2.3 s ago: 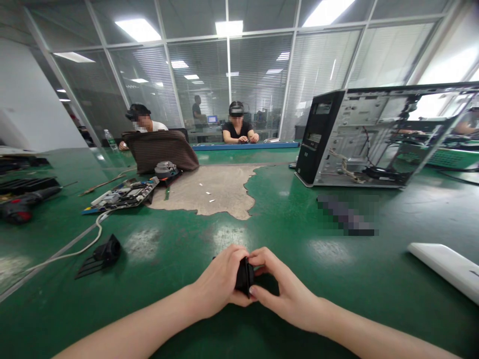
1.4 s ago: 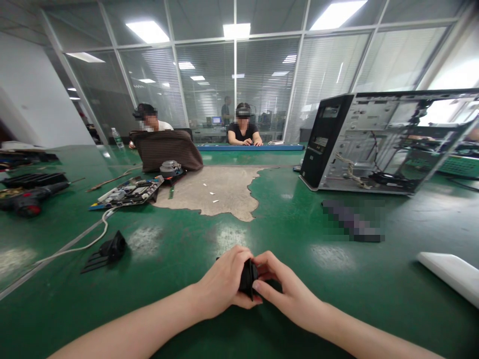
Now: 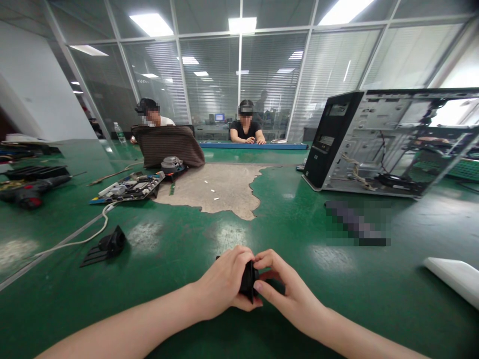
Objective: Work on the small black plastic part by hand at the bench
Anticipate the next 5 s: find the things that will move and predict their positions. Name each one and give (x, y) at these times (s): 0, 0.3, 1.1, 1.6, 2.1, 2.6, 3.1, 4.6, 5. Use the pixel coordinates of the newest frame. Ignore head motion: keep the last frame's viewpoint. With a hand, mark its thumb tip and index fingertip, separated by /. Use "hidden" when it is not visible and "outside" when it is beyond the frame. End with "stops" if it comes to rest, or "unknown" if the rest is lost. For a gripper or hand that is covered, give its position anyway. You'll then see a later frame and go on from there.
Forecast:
right hand: (258, 283)/(255, 272) (259, 291)/(254, 276) (259, 292)/(254, 273) (261, 293)/(255, 277) (262, 297)/(259, 290) (261, 297)/(256, 291) (260, 296)/(254, 275) (261, 291)/(258, 276) (268, 290)/(263, 272)

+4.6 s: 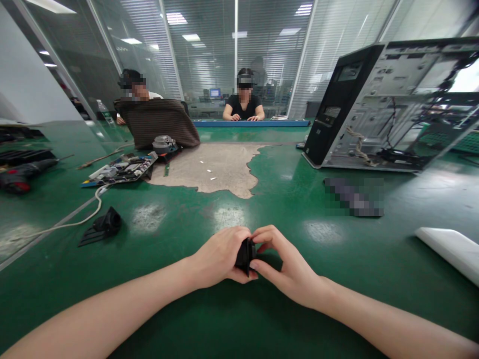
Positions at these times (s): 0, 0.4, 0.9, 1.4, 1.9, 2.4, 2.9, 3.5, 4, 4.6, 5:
left hand: (253, 273)/(254, 240) (253, 274)/(253, 239) (254, 276)/(253, 240) (254, 275)/(254, 240) (256, 280)/(256, 242) (256, 281)/(254, 243) stops
right hand: (257, 262)/(254, 248) (264, 261)/(259, 245) (247, 265)/(252, 247) (253, 271)/(245, 265) (251, 266)/(255, 250) (251, 258)/(253, 250) (252, 261)/(253, 253) (254, 268)/(252, 259) (256, 271)/(251, 262) (255, 268)/(252, 258) (255, 259)/(254, 251)

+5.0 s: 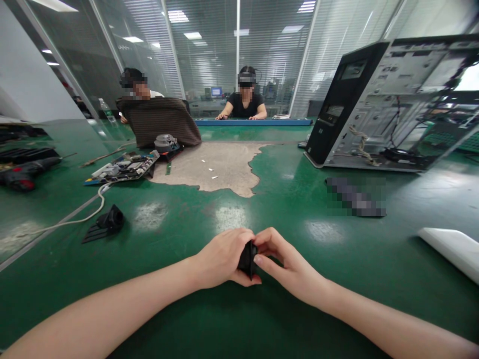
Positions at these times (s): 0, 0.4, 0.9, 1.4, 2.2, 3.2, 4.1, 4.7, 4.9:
right hand: (257, 256)/(256, 249) (259, 266)/(255, 256) (257, 270)/(253, 256) (256, 260)/(254, 251) (259, 270)/(255, 260) (256, 266)/(252, 253) (261, 264)/(255, 257) (260, 264)/(257, 254) (257, 264)/(253, 249)

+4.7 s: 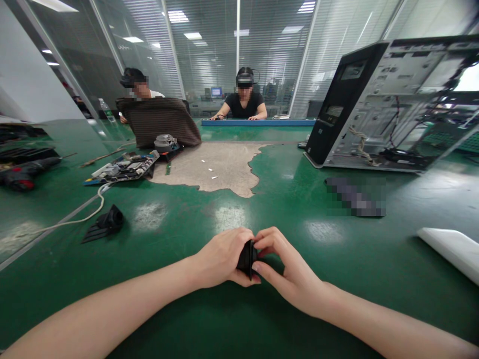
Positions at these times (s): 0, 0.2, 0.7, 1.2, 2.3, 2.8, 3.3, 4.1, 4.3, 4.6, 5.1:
right hand: (259, 264)/(256, 254) (256, 264)/(253, 250) (257, 265)/(255, 248) (259, 264)/(256, 256) (258, 269)/(254, 257) (258, 269)/(252, 255) (257, 264)/(253, 250) (258, 270)/(254, 254) (259, 265)/(257, 255) (256, 267)/(250, 247) (255, 264)/(250, 245)

